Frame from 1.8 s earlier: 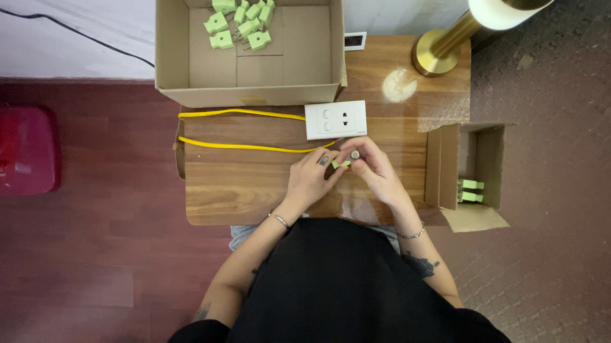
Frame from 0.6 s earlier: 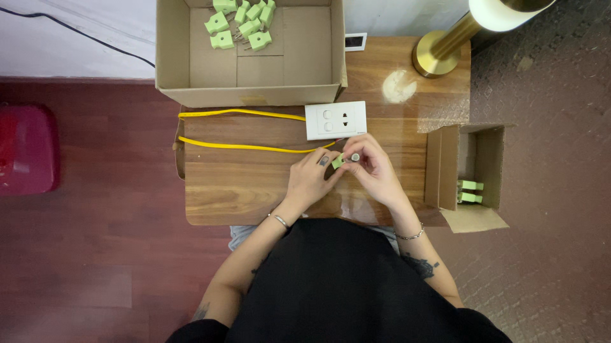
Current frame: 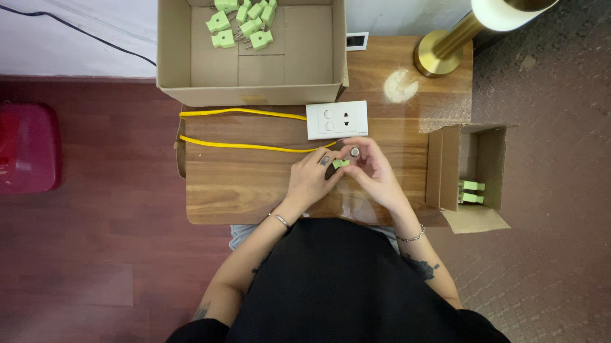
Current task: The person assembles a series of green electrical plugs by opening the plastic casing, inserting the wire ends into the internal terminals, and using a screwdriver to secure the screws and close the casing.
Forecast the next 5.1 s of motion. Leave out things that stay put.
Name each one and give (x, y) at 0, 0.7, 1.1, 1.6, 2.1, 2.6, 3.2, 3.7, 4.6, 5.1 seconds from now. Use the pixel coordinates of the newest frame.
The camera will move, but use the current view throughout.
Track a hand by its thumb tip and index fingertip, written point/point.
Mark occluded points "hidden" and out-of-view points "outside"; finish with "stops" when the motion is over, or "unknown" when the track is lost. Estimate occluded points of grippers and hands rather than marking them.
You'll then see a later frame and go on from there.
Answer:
clear-handled tester screwdriver: (352, 154) (357, 152) (358, 152) (359, 154) (409, 138) (393, 133) stops
metal plug prong: hidden hidden hidden hidden (354, 151) (355, 151) (355, 151) (354, 151) (354, 168) (354, 168)
metal plug prong: hidden hidden hidden hidden (357, 157) (357, 156) (357, 157) (356, 157) (354, 174) (354, 174)
left hand: (342, 169)/(339, 158) (342, 171)/(338, 156) (343, 170)/(339, 157) (344, 170)/(339, 156) (345, 169)/(339, 156) (345, 169)/(339, 156) (345, 172)/(339, 153) (341, 172)/(337, 156) (338, 181)/(337, 163) (336, 181)/(336, 164)
right hand: (343, 166)/(345, 137) (358, 154)/(347, 143) (356, 156)/(349, 143) (356, 157)/(351, 145) (405, 141)/(415, 142) (391, 146)/(399, 142) (375, 157)/(376, 150) (367, 155)/(365, 149) (345, 180)/(345, 164) (345, 180)/(345, 164)

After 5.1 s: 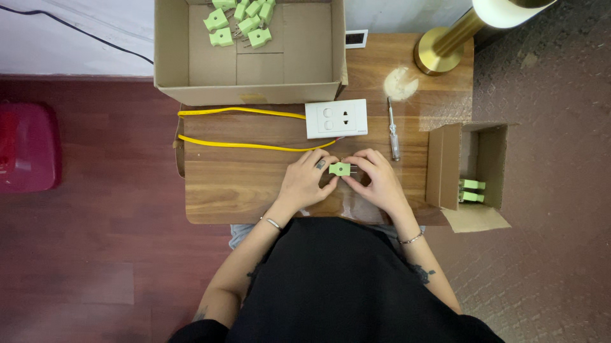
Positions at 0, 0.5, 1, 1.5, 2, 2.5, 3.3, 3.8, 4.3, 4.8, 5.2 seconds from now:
green plug cover half: (340, 169) (352, 153) (349, 153) (347, 155) (345, 156) (357, 151) stops
right hand: (344, 178)/(344, 162) (357, 162)/(358, 145) (358, 157)/(351, 148) (357, 159)/(350, 153) (357, 159)/(348, 154) (365, 158)/(360, 152) (354, 167)/(354, 167) (355, 167)/(355, 167) (363, 164)/(362, 163) (358, 167)/(358, 165) (353, 175)/(355, 173)

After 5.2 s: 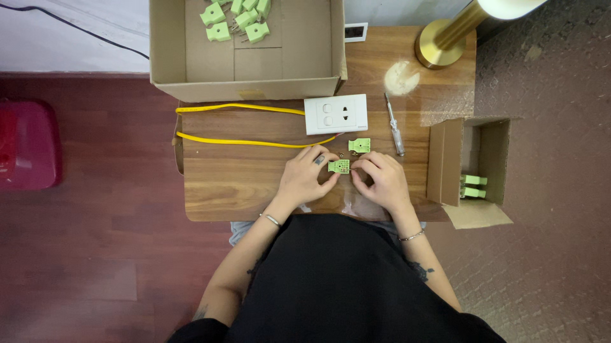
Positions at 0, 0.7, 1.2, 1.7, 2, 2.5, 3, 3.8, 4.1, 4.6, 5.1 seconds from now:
left hand: (337, 176)/(336, 161) (337, 177)/(336, 161) (337, 176)/(336, 162) (339, 176)/(336, 157) (322, 152)/(328, 144) (321, 152)/(320, 150) (326, 173)/(328, 167) (321, 167)/(327, 166) (324, 167)/(327, 164) stops
right hand: (353, 172)/(354, 169) (359, 163)/(362, 164) (362, 162)/(361, 161) (349, 172)/(349, 158) stops

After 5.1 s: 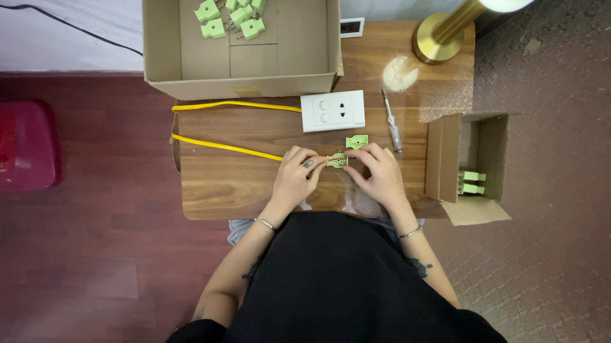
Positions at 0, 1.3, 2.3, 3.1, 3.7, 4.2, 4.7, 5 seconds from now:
right hand: (345, 166)/(345, 153) (350, 163)/(350, 163) (355, 158)/(352, 156) (364, 155)/(362, 154) (354, 159)/(353, 158) (360, 159)/(352, 160) (347, 160)/(347, 159) (348, 161)/(347, 160)

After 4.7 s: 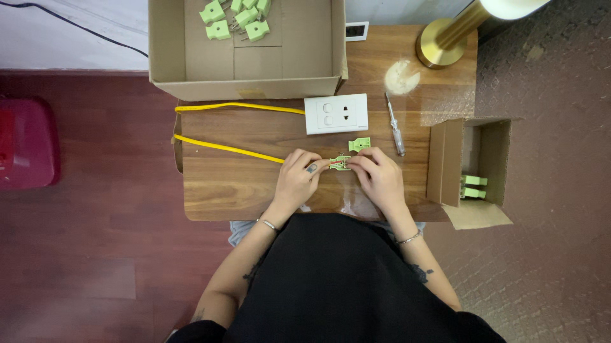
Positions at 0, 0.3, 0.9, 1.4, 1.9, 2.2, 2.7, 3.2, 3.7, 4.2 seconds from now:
green plug cover half: (360, 145) (360, 145) (360, 145) (358, 146) (361, 144) (358, 142) (358, 146) (342, 162) stops
right hand: (351, 163)/(350, 162) (351, 164)/(350, 163) (351, 163)/(349, 160) (362, 155)/(358, 144) (364, 150)/(362, 137) (360, 150)/(363, 133) (359, 157)/(364, 140) (347, 170)/(346, 155) stops

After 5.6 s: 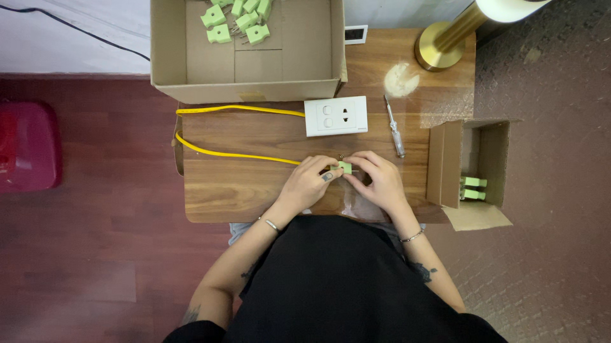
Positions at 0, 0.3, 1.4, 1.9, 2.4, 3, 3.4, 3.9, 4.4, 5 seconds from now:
metal plug prong: (355, 171) (355, 173) (355, 173) (355, 171) (355, 171) (355, 171) (355, 171) (356, 170) (355, 171) (356, 159)
left hand: (336, 174)/(339, 174) (338, 177)/(339, 175) (333, 161)/(335, 166) (319, 163)/(326, 157) (324, 156)/(323, 154) (342, 170)/(339, 166) (340, 174)/(339, 167) (337, 175)/(341, 169) (331, 176)/(342, 170) (339, 175)/(340, 163)
right hand: (346, 174)/(345, 162) (345, 176)/(345, 163) (344, 175)/(345, 162) (345, 174)/(343, 162) (345, 175)/(344, 162) (345, 175)/(344, 161) (346, 173)/(345, 161) (345, 174)/(345, 161) (346, 175)/(343, 159) (351, 167)/(350, 150)

